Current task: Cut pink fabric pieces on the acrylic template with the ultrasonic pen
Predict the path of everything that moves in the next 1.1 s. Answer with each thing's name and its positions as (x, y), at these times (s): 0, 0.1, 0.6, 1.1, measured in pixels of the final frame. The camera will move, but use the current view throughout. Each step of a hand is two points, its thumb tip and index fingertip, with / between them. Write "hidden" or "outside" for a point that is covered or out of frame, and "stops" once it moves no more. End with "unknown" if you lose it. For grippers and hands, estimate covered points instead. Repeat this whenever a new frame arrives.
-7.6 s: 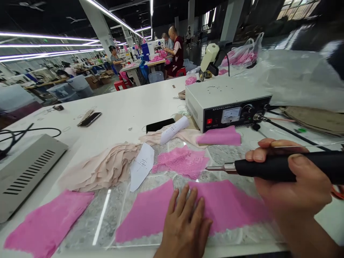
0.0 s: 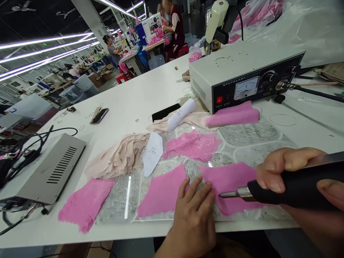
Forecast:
black ultrasonic cutting pen: (296, 188) (300, 196) (294, 198) hidden
left hand: (205, 211)/(218, 193) (205, 211)/(218, 194) (204, 212)/(218, 193) (228, 198)/(238, 183)
right hand: (314, 177)/(292, 171) (312, 187)/(288, 179) (299, 190)/(281, 186) unknown

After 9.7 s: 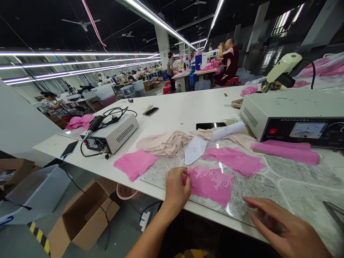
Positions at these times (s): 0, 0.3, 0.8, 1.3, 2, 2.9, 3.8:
pink lace-backed fabric panel: (211, 184) (205, 184) (204, 184) (166, 161) (142, 150) hidden hidden
pink lace piece: hidden hidden hidden hidden hidden (230, 156) (225, 176)
left hand: (184, 178)/(188, 176) (180, 186)/(183, 184) (181, 190)/(184, 190) (149, 151)/(151, 149) (133, 147)/(134, 144) (217, 159)/(217, 155) (201, 175)/(202, 179)
right hand: (252, 215)/(248, 201) (224, 204)/(218, 196) unknown

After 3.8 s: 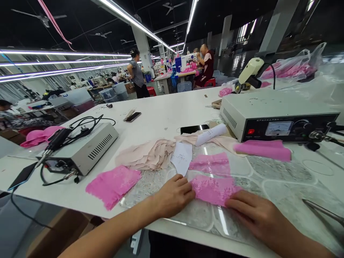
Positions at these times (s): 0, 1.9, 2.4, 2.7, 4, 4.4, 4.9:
pink lace piece: (215, 190) (203, 198) (197, 196) (195, 199) (196, 196) stops
left hand: (190, 192)/(191, 196) (181, 204)/(184, 198) (176, 203)/(177, 200) (166, 200)/(171, 198) (243, 160)/(246, 158) (247, 148)/(244, 142) (260, 146)/(258, 139)

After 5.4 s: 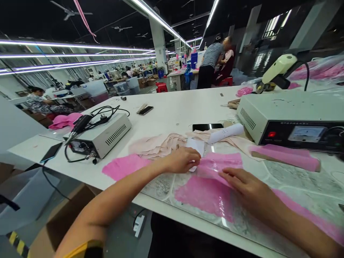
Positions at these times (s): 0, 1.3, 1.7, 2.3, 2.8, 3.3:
plain pink fabric piece: (212, 168) (212, 187) stops
plain pink fabric piece: (285, 157) (297, 154) (271, 141) (268, 154) (293, 206) (306, 205)
left hand: (199, 162)/(198, 168) (212, 162)/(220, 165) (230, 160)/(234, 161) (241, 164)/(245, 163) (253, 205)/(254, 207) (245, 199)/(256, 200)
right hand: (235, 179)/(220, 174) (257, 150)/(261, 148) (271, 141)/(275, 141) (287, 150)/(282, 156) (330, 224)/(329, 231) outside/(331, 215)

